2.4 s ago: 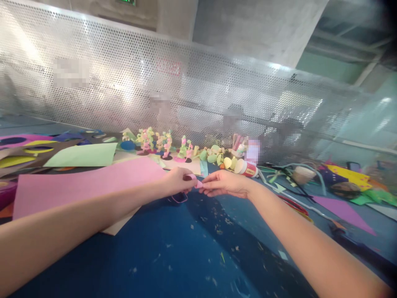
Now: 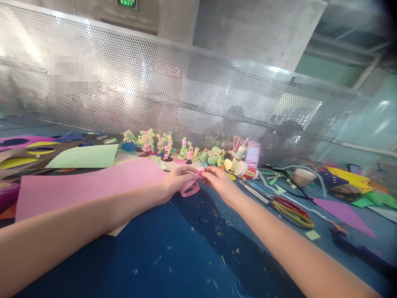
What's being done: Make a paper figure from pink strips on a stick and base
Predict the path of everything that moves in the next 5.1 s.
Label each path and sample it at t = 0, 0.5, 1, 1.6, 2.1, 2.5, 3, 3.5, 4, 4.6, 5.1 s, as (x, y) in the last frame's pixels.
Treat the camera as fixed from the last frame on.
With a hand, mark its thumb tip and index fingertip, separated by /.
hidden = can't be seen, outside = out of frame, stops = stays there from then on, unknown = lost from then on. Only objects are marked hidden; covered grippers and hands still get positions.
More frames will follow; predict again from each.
left hand: (199, 175)/(199, 174) (201, 177)/(200, 176) (200, 178)/(200, 180) (196, 179)/(197, 183) (197, 177)/(196, 179) (199, 180)/(197, 183) (199, 182)/(200, 178) (201, 179)/(200, 186) (202, 186)/(200, 185) (197, 178)/(197, 177) (197, 179)/(195, 183)
right hand: (201, 173)/(199, 172) (199, 173)/(201, 170) (200, 173)/(202, 176) (199, 172)/(198, 172) (199, 176)/(199, 175) (198, 181)/(198, 181) (203, 181)/(202, 181) (202, 183)/(201, 186) (200, 182)/(200, 185) (201, 176)/(201, 181) (201, 175)/(201, 179)

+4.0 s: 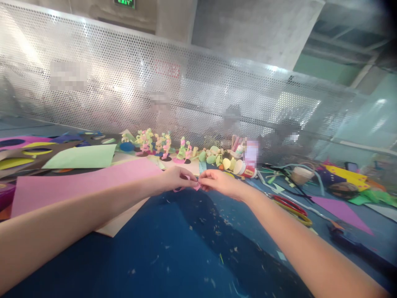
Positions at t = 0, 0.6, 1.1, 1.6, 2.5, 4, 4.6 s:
pink paper strip: (195, 185) (193, 180) (191, 180) (188, 183) (187, 184) (190, 187) (188, 187)
left hand: (200, 185)/(198, 184) (195, 177)/(195, 177) (195, 178)/(194, 182) (194, 180)/(196, 181) (196, 181)/(194, 181) (195, 176)/(194, 174) (196, 177)/(193, 177)
right hand: (198, 181)/(198, 185) (199, 175)/(199, 180) (199, 174)/(199, 178) (198, 175)/(199, 178) (195, 174)/(195, 179) (193, 182)/(195, 177) (193, 182)/(196, 175)

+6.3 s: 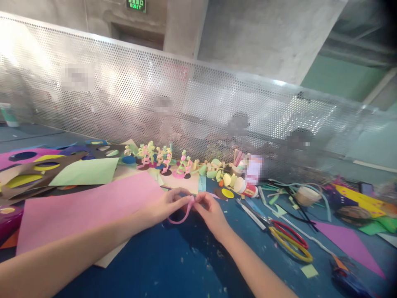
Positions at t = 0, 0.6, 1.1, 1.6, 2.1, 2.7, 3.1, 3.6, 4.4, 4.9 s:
pink paper strip: (188, 210) (212, 192) (213, 196) (194, 199) (194, 200) (195, 210) (192, 212) (195, 208) (191, 206) (189, 207)
left hand: (189, 200)/(191, 197) (186, 214)/(189, 206) (184, 213)/(185, 211) (190, 201)/(192, 204) (189, 201)/(190, 203) (188, 195)/(190, 191) (193, 192)/(191, 184) (197, 192)/(193, 182) (194, 191)/(191, 182) (192, 191)/(193, 183)
right hand: (193, 203)/(195, 203) (228, 183)/(228, 183) (243, 178)/(239, 178) (196, 206)/(192, 200) (201, 203)/(199, 207) (194, 205)/(193, 204) (193, 194)/(196, 196) (200, 189)/(200, 193) (201, 196)/(199, 191) (202, 196)/(198, 197)

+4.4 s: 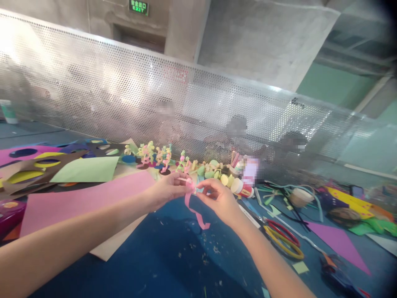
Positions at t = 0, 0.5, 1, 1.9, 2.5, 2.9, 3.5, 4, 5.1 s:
pink paper strip: (190, 203) (188, 203) (187, 205) (189, 204) (191, 189) (177, 206) (193, 195) (193, 197) (194, 201)
left hand: (193, 188)/(190, 180) (192, 188)/(192, 181) (195, 192)/(197, 191) (197, 194)/(197, 189) (191, 187)/(195, 184) (192, 191)/(194, 190) (194, 193)/(197, 194) (195, 196)/(196, 197) (199, 195)/(199, 202)
right hand: (199, 193)/(198, 189) (200, 193)/(197, 194) (198, 191)/(196, 192) (200, 189)/(199, 188) (201, 186)/(199, 187) (198, 190)/(196, 193) (197, 195)/(196, 197) (197, 197)/(197, 200) (202, 199)/(201, 202)

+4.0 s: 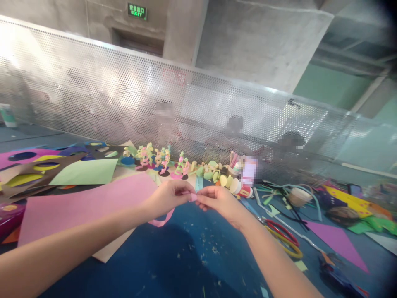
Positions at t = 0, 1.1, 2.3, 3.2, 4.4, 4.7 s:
pink paper strip: (191, 198) (192, 202) (192, 197) (188, 198) (188, 198) (170, 206)
right hand: (195, 197)/(195, 200) (200, 200)/(199, 203) (199, 194)/(200, 196) (195, 193)/(196, 197) (195, 192)/(197, 197) (192, 193)/(192, 192)

